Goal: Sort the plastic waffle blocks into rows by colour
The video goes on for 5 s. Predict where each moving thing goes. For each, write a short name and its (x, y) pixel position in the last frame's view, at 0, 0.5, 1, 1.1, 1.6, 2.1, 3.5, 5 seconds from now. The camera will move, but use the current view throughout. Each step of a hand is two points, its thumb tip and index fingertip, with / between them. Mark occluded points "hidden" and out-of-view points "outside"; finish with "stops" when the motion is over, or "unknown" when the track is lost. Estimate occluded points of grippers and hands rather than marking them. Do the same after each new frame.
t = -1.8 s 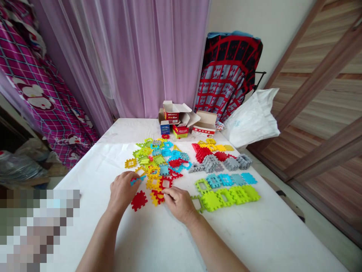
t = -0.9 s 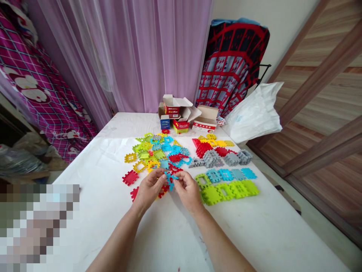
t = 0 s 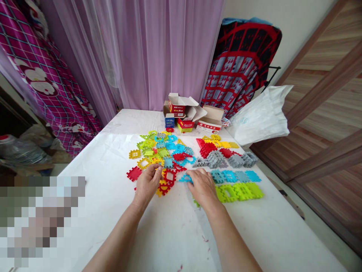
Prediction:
blue triangular waffle block: (186, 179) (185, 177) (194, 182) stops
left hand: (162, 168)/(162, 170) (155, 165)/(155, 166) (146, 169)/(147, 166) (148, 173)/(149, 170) (152, 187)/(154, 185) (150, 185)/(151, 184) (139, 151)/(141, 148) (158, 140)/(157, 134)
right hand: (191, 180)/(186, 176) (194, 178)/(187, 172) (193, 177)/(184, 176) (193, 181)/(183, 179) (172, 205)/(167, 208) (171, 207)/(165, 211) (183, 150)/(178, 146) (167, 134)/(169, 131)

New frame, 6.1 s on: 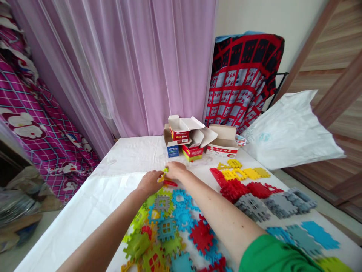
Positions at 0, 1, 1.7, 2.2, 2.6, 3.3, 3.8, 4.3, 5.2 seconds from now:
red square waffle block: (170, 183) (180, 197) stops
yellow square frame waffle block: (163, 177) (177, 190) hidden hidden hidden hidden hidden hidden hidden
pile of mixed-colour waffle blocks: (167, 228) (171, 243) (165, 231) (159, 227) stops
left hand: (163, 182)/(165, 176) (161, 253)/(164, 232) outside/(178, 255) outside/(172, 270) outside (136, 265)/(140, 242) (105, 261)/(109, 240) (107, 261)/(111, 240) (107, 259)/(110, 237)
right hand: (166, 177)/(165, 170) (211, 226)/(200, 220) (220, 268)/(210, 263) outside outside outside (195, 229)/(190, 221) (172, 271)/(166, 263) (184, 217)/(182, 215)

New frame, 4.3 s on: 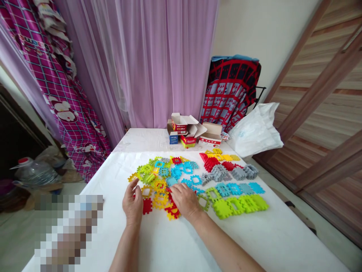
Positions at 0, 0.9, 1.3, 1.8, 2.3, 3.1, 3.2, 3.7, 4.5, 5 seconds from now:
blue waffle block with rounded hole: hidden (180, 172) (182, 180) (177, 194) (176, 198) (184, 217) (184, 215) (187, 206) (184, 198) (191, 202)
left hand: (138, 186)/(137, 180) (138, 185)/(136, 179) (161, 189)/(159, 184) (173, 194)/(170, 200) (172, 193)/(171, 200) (168, 190)/(166, 193) (171, 193)/(169, 194) (183, 208)/(184, 206) (183, 201)/(179, 205) (184, 204)/(184, 206)
right hand: (171, 194)/(168, 191) (179, 175)/(178, 175) (185, 178)/(181, 182) (182, 190)/(179, 191) (183, 205)/(179, 193) (185, 224)/(184, 209) (186, 223)/(184, 208) (191, 203)/(188, 199) (187, 207)/(186, 192) (196, 213)/(191, 194)

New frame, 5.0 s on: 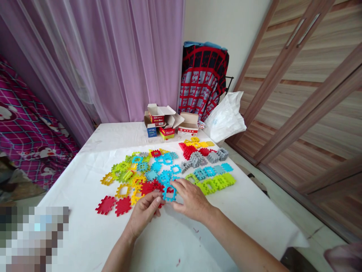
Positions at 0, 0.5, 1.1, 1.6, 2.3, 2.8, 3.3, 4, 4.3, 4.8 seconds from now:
blue waffle block with rounded hole: (170, 193) (215, 164) (211, 168) (209, 170) stops
blue four-pane window waffle block: (165, 177) (165, 177) (165, 177) (165, 177) (165, 177) (165, 177) (163, 178) (157, 191) (156, 191) (159, 192)
left hand: (161, 197)/(163, 198) (154, 191)/(156, 192) (151, 189)/(150, 191) (151, 189)/(151, 191) (149, 189)/(150, 191) (141, 186)/(142, 189) (143, 187)/(145, 191) (149, 188)/(151, 192) (150, 189)/(151, 193) (152, 190)/(154, 192)
right hand: (175, 201)/(169, 185) (220, 172)/(213, 164) (217, 174)/(209, 168) (213, 174)/(208, 170) (215, 172)/(206, 167) (185, 173)/(182, 174) (164, 181)/(164, 173) (169, 190)/(161, 193) (168, 194)/(161, 188) (163, 202)/(161, 185)

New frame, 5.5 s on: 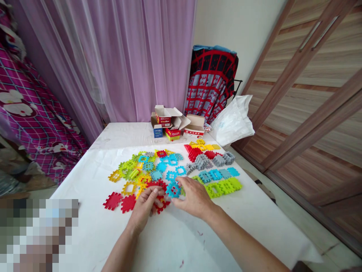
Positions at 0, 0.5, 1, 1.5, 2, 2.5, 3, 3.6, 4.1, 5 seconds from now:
blue four-pane window waffle block: (174, 190) (218, 171) (217, 172) stops
blue square frame waffle block: (180, 170) (180, 170) (180, 170) (180, 170) (180, 169) (175, 166) (162, 186) (162, 188) (164, 193) (168, 197)
left hand: (159, 189)/(161, 190) (157, 188)/(158, 189) (155, 187)/(155, 187) (149, 185)/(149, 186) (142, 183)/(143, 185) (150, 186)/(151, 185) (156, 188)/(156, 194) (156, 187)/(155, 194) (160, 189)/(157, 195) (163, 193)/(161, 201)
right hand: (176, 198)/(175, 181) (218, 173)/(222, 166) (216, 175)/(220, 168) (215, 169)/(215, 166) (182, 176)/(180, 174) (173, 172)/(172, 171) (167, 184)/(166, 186) (167, 196)/(167, 187) (174, 196)/(159, 189) (177, 189)/(169, 184)

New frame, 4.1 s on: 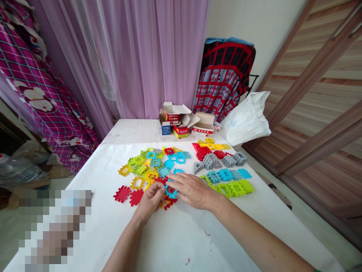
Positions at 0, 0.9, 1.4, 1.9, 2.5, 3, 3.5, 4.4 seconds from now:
blue square frame waffle block: (171, 190) (175, 194) (179, 201) (225, 169) (226, 172) stops
left hand: (167, 186)/(164, 191) (171, 190)/(169, 198) (177, 196)/(172, 203) (172, 190)/(172, 194) (163, 184)/(162, 186) (163, 184)/(162, 185) (162, 184)/(161, 185) (149, 178)/(150, 180)
right hand: (182, 193)/(167, 185) (184, 187)/(176, 181) (179, 195)/(181, 194) (221, 171)/(219, 170) (227, 169)/(225, 169) (233, 167)/(229, 166) (233, 171)/(229, 170) (181, 178)/(179, 174)

